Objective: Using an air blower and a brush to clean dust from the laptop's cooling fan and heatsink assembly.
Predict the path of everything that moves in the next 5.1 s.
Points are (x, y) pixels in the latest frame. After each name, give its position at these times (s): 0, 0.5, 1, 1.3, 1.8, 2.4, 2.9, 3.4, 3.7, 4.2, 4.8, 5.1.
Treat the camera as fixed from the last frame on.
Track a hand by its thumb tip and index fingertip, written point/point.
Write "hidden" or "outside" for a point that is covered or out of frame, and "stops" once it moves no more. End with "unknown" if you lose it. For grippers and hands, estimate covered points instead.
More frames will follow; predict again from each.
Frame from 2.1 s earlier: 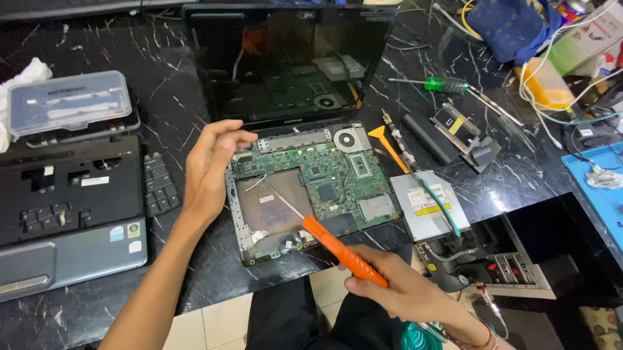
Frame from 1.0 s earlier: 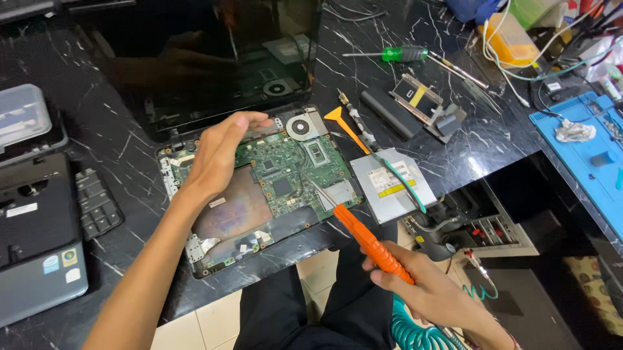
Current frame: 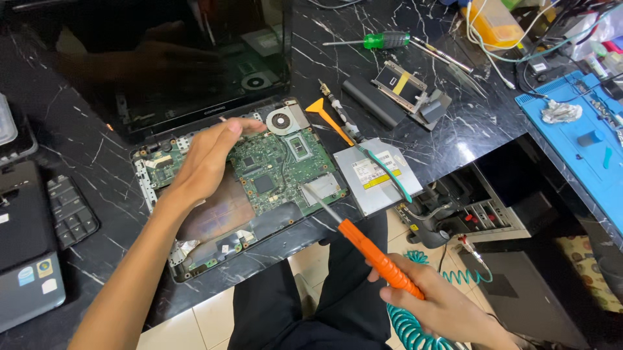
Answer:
orange air blow gun: (372, 255) (379, 223) (358, 194) (353, 177) stops
left hand: (237, 123)/(264, 128) (276, 108)/(292, 109) (276, 104)/(285, 98) stops
right hand: (381, 285)/(370, 283) (387, 254)/(373, 249) (363, 220)/(352, 228) (362, 201)/(347, 204) (359, 197)/(350, 195) (358, 196)/(348, 195) (359, 199)/(350, 194) (357, 199)/(346, 197) (359, 202)/(348, 198) (359, 199)/(347, 198) (361, 198)/(351, 198) (356, 200)/(346, 205)

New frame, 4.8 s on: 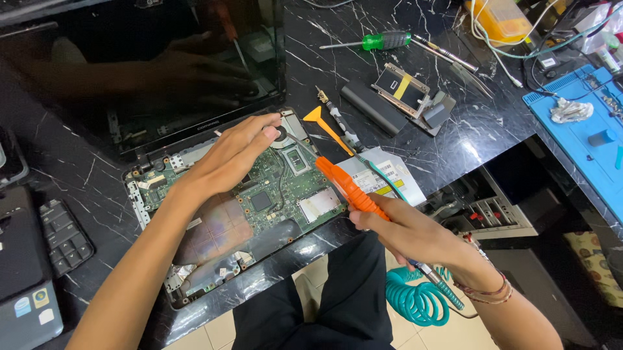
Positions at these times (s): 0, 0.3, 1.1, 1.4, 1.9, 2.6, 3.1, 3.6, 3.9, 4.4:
orange air blow gun: (352, 191) (348, 193) (354, 143) (353, 140) (357, 147) (355, 148) (368, 138) (363, 163) (363, 165) (356, 167)
left hand: (269, 127)/(281, 116) (268, 125)/(280, 115) (267, 143)/(279, 133) (262, 140)/(276, 136) stops
right hand: (361, 216)/(351, 213) (356, 219)/(346, 220) (346, 153)/(366, 178) (336, 149)/(360, 171) (342, 157)/(371, 178) (332, 161)/(343, 185) (347, 145)/(341, 150) (346, 178)/(346, 187) (338, 178)/(346, 189) (336, 178)/(343, 191)

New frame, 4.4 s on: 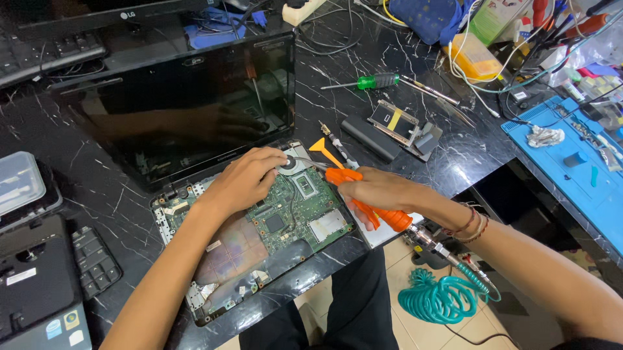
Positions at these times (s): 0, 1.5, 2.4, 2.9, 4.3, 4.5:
orange air blow gun: (360, 190) (362, 192) (382, 188) (387, 201) (363, 189) (363, 189)
right hand: (343, 200)/(349, 211) (345, 197)/(354, 210) (360, 194)/(367, 210) (369, 204)/(375, 223) (345, 197)/(352, 208) (346, 197)/(353, 209)

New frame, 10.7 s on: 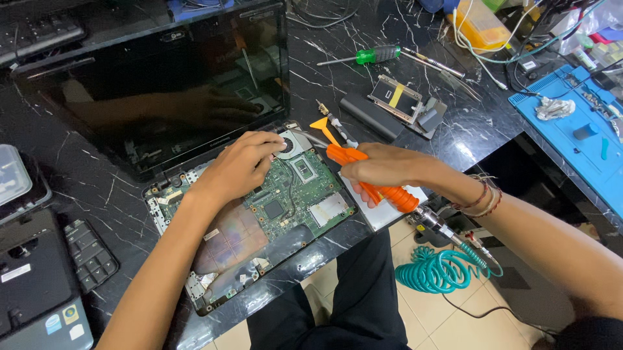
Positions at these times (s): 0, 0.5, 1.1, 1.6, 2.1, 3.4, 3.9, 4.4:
orange air blow gun: (364, 171) (364, 173) (378, 172) (396, 188) (403, 197) (322, 198) (337, 213) (344, 225)
open laptop with exposed motherboard: (236, 172) (236, 172) (236, 172) (237, 175) (241, 180) (190, 191) (190, 203) (194, 195)
left hand: (269, 157)/(284, 150) (268, 157)/(283, 151) (270, 157)/(282, 151) (330, 188)/(318, 160) (350, 229)/(345, 189) (256, 268)/(269, 254) (220, 308)/(205, 288) (210, 268)/(202, 271)
right hand: (345, 180)/(357, 195) (347, 181)/(360, 193) (361, 181)/(364, 193) (366, 187)/(368, 202) (368, 194)/(372, 200) (302, 186)/(285, 181) (321, 202)/(277, 172) (330, 219)/(285, 188)

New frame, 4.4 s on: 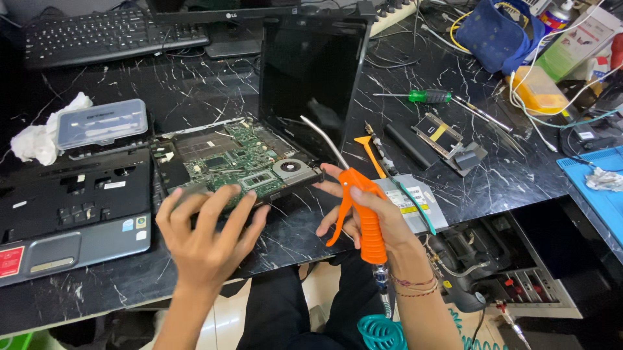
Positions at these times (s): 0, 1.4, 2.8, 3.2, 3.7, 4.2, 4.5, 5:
orange air blow gun: (365, 206) (325, 251) (324, 255) (334, 251) (334, 245) (328, 246) (333, 251) (333, 257)
open laptop with exposed motherboard: (261, 148) (247, 135) (244, 135) (244, 135) (251, 136) stops
left hand: (256, 202)/(252, 199) (265, 159)/(257, 150) (267, 168)/(259, 156) (270, 164)/(258, 153) (274, 168)/(269, 159) (267, 164)/(263, 160) (272, 169)/(266, 164) (274, 175)/(265, 171)
right hand: (354, 192)/(325, 170) (300, 238)/(311, 271) (298, 245)/(309, 263) (308, 239)/(317, 259) (314, 233)/(332, 254) (306, 248)/(307, 255) (312, 250)/(313, 254) (312, 252)/(312, 259)

